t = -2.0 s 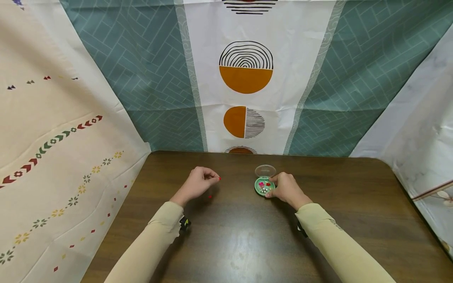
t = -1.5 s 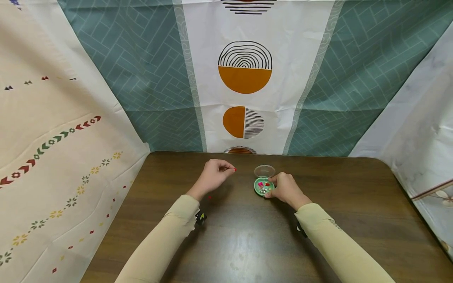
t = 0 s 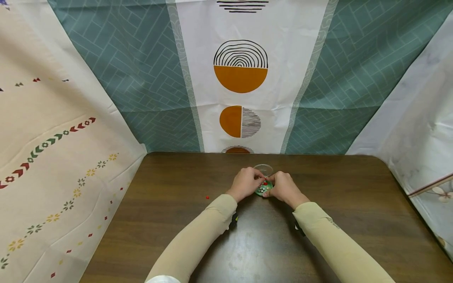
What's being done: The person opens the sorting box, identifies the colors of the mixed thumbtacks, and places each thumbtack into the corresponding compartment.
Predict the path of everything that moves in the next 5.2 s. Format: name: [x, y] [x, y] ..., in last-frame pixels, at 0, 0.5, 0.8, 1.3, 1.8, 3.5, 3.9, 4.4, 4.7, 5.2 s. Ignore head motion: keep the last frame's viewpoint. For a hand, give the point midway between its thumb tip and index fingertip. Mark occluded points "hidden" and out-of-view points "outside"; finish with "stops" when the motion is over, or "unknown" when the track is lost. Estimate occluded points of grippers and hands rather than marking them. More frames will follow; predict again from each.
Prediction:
red thumbtack: [207, 197] [207, 197] [207, 197] [207, 197] hidden hidden [209, 195] [218, 184] [223, 180] [233, 176]
left hand: [263, 179] [263, 181] [264, 181] [263, 180] [241, 170] unknown

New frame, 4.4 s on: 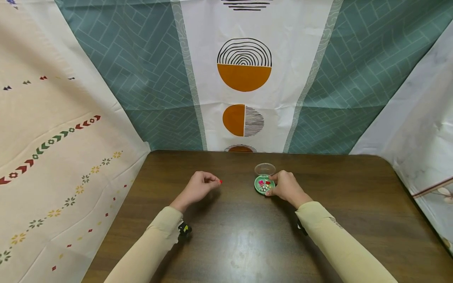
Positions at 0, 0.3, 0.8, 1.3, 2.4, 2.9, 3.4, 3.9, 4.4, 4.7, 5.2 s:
red thumbtack: [221, 182] [225, 178] [236, 175] [249, 171] [268, 180] hidden hidden hidden hidden hidden hidden
left hand: [218, 184] [223, 180] [232, 177] [247, 172] [265, 179] [265, 180] [264, 174] [254, 159] [259, 165] [258, 166] [260, 174]

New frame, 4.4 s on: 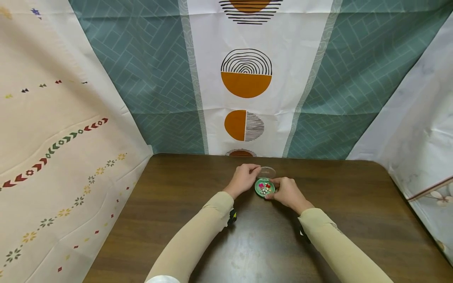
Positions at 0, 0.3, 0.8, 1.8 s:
left hand: [259, 167] [259, 169] [260, 177] [262, 187]

